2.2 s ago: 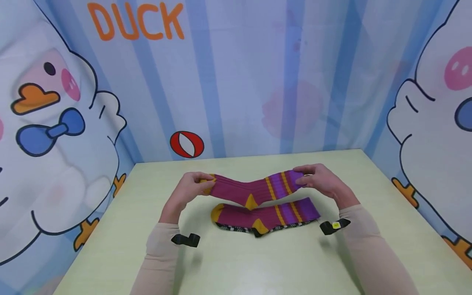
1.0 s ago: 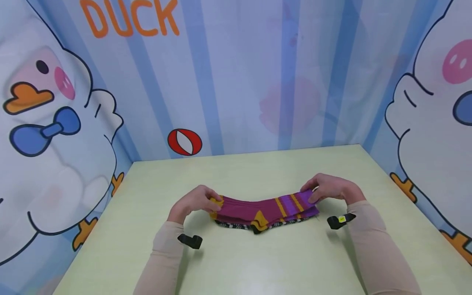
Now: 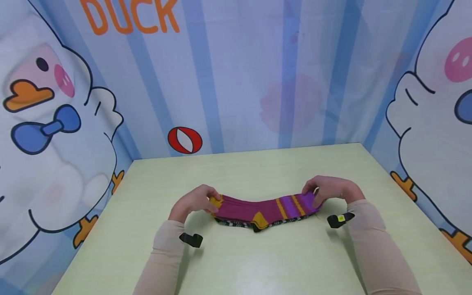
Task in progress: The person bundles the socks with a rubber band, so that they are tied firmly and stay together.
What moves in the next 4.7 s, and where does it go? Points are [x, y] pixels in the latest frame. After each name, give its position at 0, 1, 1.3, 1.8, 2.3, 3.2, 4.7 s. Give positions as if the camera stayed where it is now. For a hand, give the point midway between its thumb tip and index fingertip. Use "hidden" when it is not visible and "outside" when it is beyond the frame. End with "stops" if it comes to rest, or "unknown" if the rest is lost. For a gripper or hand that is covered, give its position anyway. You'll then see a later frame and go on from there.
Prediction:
left hand: [220, 201] [220, 202] [220, 202] [223, 193] [241, 198] [278, 205] [304, 208]
right hand: [301, 197] [299, 195] [299, 194] [290, 190] [298, 185] [320, 184] [324, 184]

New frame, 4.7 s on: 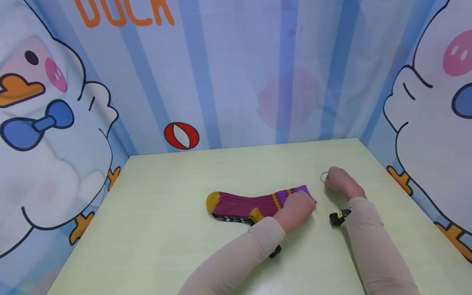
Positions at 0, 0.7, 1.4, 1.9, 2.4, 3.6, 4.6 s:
thin rubber band: [325, 176] [325, 171] [337, 164] [340, 162] [315, 180] [286, 184] [285, 192]
left hand: [301, 203] [290, 198] [288, 194] [286, 194] [284, 194] [284, 195] [279, 192]
right hand: [321, 179] [318, 169] [330, 151] [329, 153] [304, 174] [277, 186] [281, 191]

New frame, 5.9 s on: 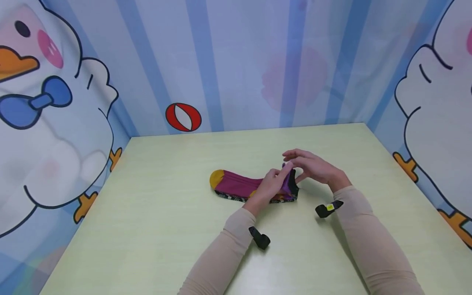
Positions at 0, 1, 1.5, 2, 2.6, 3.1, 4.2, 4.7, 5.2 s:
thin rubber band: hidden [291, 178] [290, 179] [294, 176] [300, 173] [307, 167] [291, 167] [283, 173] [286, 171]
left hand: [282, 168] [276, 176] [274, 174] [274, 174] [274, 175] [275, 175] [275, 174] [273, 169] [271, 163]
right hand: [282, 158] [287, 174] [284, 177] [295, 167] [308, 162] [319, 145] [287, 154] [274, 166] [276, 161]

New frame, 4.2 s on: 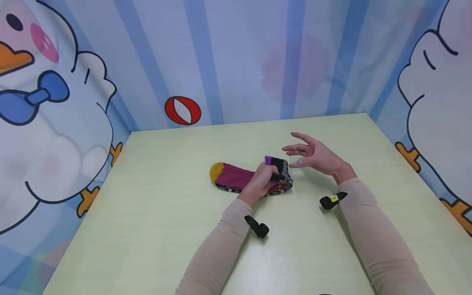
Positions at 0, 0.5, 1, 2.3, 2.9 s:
thin rubber band: [292, 160] [284, 166] [286, 164] [288, 172] hidden
left hand: [276, 167] [273, 162] [271, 156] [281, 168] unknown
right hand: [287, 147] [274, 159] [276, 154] [281, 155] unknown

